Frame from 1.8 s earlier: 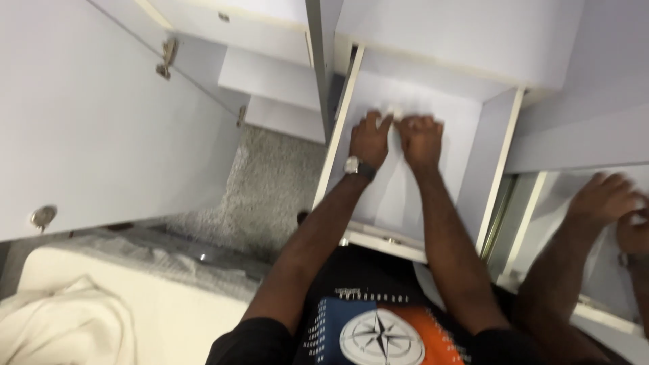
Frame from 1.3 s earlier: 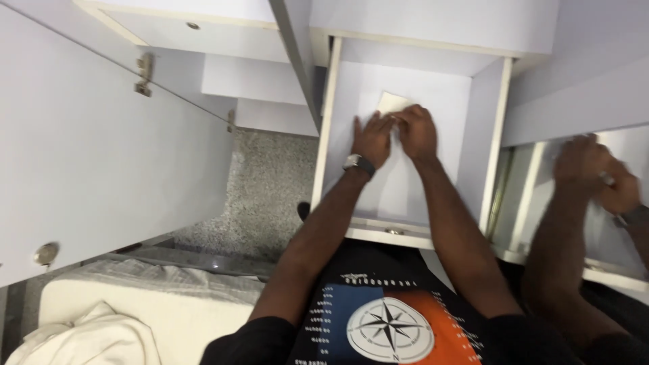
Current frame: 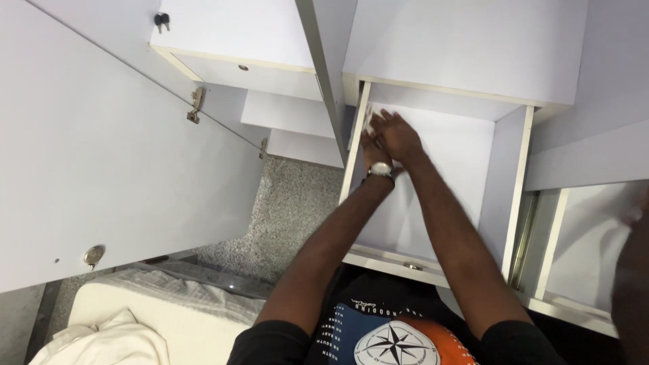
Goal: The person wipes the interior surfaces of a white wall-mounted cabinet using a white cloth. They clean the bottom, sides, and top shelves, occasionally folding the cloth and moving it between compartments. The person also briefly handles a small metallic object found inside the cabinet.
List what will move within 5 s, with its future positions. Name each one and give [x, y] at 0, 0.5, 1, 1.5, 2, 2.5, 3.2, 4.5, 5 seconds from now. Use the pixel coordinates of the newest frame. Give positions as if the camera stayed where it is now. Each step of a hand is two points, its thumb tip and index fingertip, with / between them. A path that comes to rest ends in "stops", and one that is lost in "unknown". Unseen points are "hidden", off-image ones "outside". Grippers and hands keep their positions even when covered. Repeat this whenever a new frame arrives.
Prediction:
white cloth: [370, 122] [371, 146] [403, 141] [439, 144] [444, 155] [387, 159] hidden [478, 155] [480, 147]
left hand: [403, 168]/[388, 134] [405, 192]/[390, 159] [427, 180]/[402, 144] [434, 172]/[426, 141] [442, 192]/[435, 158] [396, 183]/[389, 174] [394, 250]/[389, 250] [460, 184]/[464, 150] [458, 180]/[471, 151]
right hand: [376, 135]/[373, 124] [383, 162]/[376, 142] [424, 156]/[415, 141] [459, 156]/[451, 150] [451, 167]/[451, 158] [394, 178]/[389, 162] [407, 255]/[409, 252] [471, 181]/[477, 158] [466, 169]/[477, 153]

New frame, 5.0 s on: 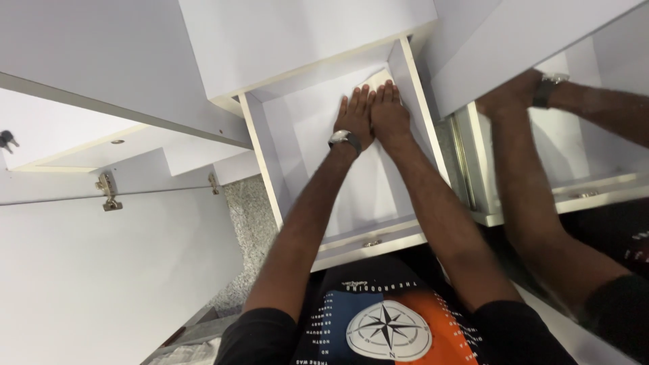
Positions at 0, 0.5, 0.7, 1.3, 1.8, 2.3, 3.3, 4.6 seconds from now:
white cloth: [378, 82] [397, 136] [406, 165] [388, 256] [424, 258] [463, 260] [389, 280] [355, 107]
white drawer with lock: [347, 152] [347, 152] [347, 152] [347, 152] [347, 152] [347, 152] [347, 152] [342, 87]
left hand: [375, 123]/[371, 90] [394, 171]/[391, 142] [391, 181]/[395, 176] [370, 268]/[369, 265] [415, 272]/[396, 286] [462, 265]/[441, 267] [383, 288]/[384, 283] [356, 125]/[342, 111]
right hand: [379, 108]/[380, 88] [399, 161]/[400, 155] [417, 186]/[413, 184] [401, 250]/[393, 244] [417, 269]/[410, 264] [475, 257]/[461, 253] [399, 297]/[389, 273] [354, 122]/[353, 105]

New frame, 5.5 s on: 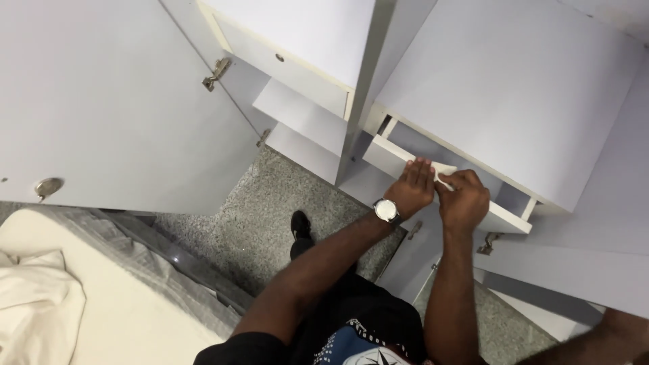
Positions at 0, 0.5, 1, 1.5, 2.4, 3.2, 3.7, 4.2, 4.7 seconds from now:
white cloth: [443, 173] [442, 172] [442, 168] [444, 168] [442, 183] [289, 220] [258, 213] [279, 167] [429, 27]
left hand: [426, 176]/[428, 164] [425, 180]/[429, 164] [424, 176]/[430, 161] [423, 177]/[429, 164] [423, 190]/[429, 181] [287, 220]/[287, 216] [254, 211]/[257, 206] [270, 162]/[275, 162] [371, 24]/[377, 8]
right hand: [436, 182]/[443, 174] [435, 180]/[440, 177] [438, 179]/[440, 174] [434, 179]/[440, 173] [427, 189]/[443, 186] [293, 224]/[291, 210] [255, 205]/[265, 206] [287, 172]/[285, 162] [428, 54]/[432, 23]

